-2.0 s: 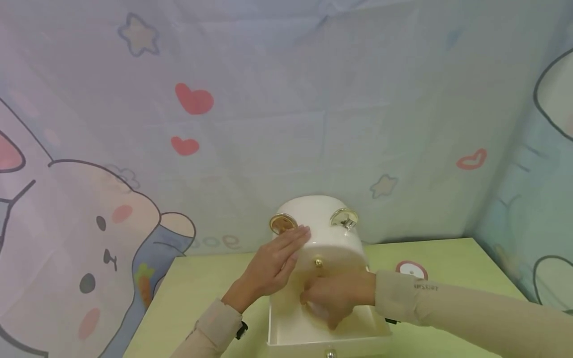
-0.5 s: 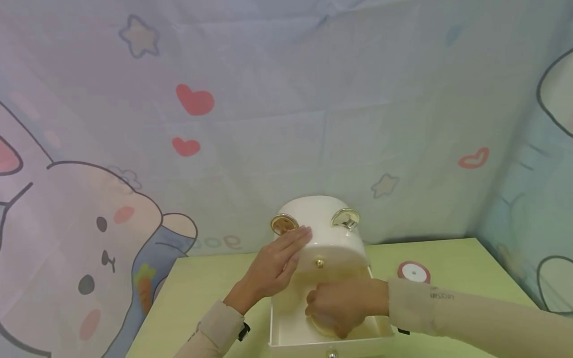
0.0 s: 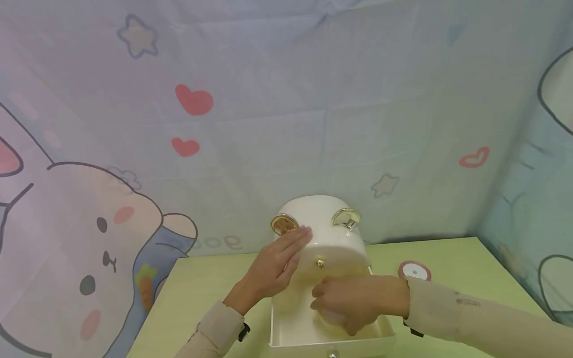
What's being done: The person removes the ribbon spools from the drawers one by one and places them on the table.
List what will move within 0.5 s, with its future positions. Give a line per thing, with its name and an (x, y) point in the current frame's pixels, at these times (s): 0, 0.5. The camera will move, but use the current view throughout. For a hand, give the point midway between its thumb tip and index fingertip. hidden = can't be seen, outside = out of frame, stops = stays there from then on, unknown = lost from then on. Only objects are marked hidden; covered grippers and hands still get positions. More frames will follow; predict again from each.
cream ribbon spool: (333, 315) (351, 302)
right hand: (329, 312) (338, 295)

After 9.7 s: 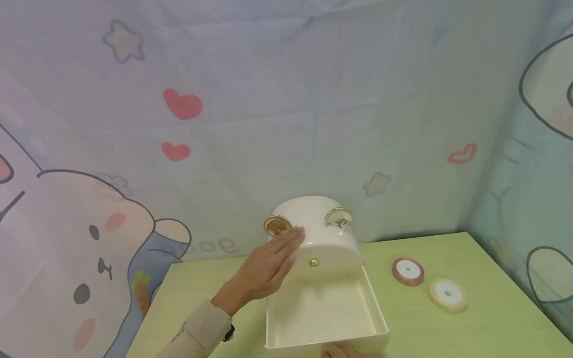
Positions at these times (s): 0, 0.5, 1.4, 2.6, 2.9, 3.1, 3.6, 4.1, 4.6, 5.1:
white rectangular drawer with gold knob: (324, 312) (324, 310) (320, 293) (318, 280) stops
right hand: (314, 354) (317, 347) (317, 300) (312, 277) (312, 277) (312, 277) (312, 280) (315, 290) (315, 298) (312, 298)

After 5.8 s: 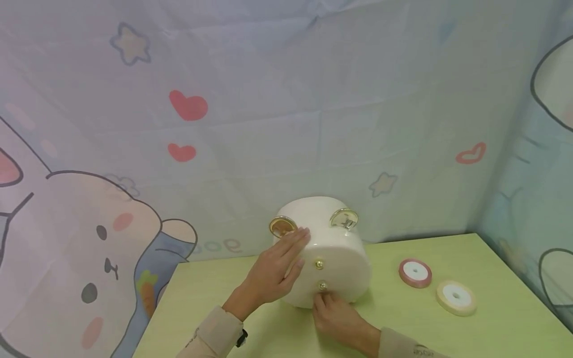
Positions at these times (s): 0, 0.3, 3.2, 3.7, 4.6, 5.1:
white shallow curved drawer: (321, 300) (320, 300) (333, 329) stops

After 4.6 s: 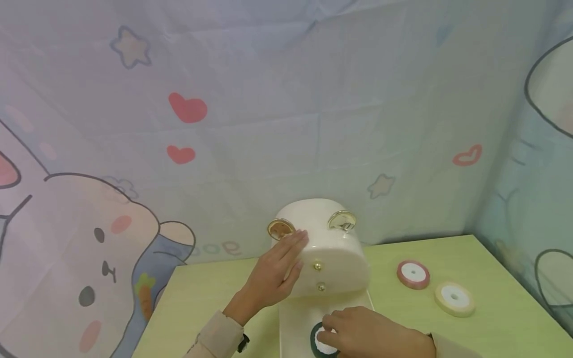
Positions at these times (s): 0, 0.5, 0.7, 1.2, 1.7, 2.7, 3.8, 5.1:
dark green ribbon spool: (325, 341) (325, 341) (325, 341) (325, 341) (326, 346) (327, 350) (339, 324) (409, 298)
right hand: (329, 336) (328, 336) (323, 340) (315, 340) (318, 339) (324, 349) (330, 324) (389, 296)

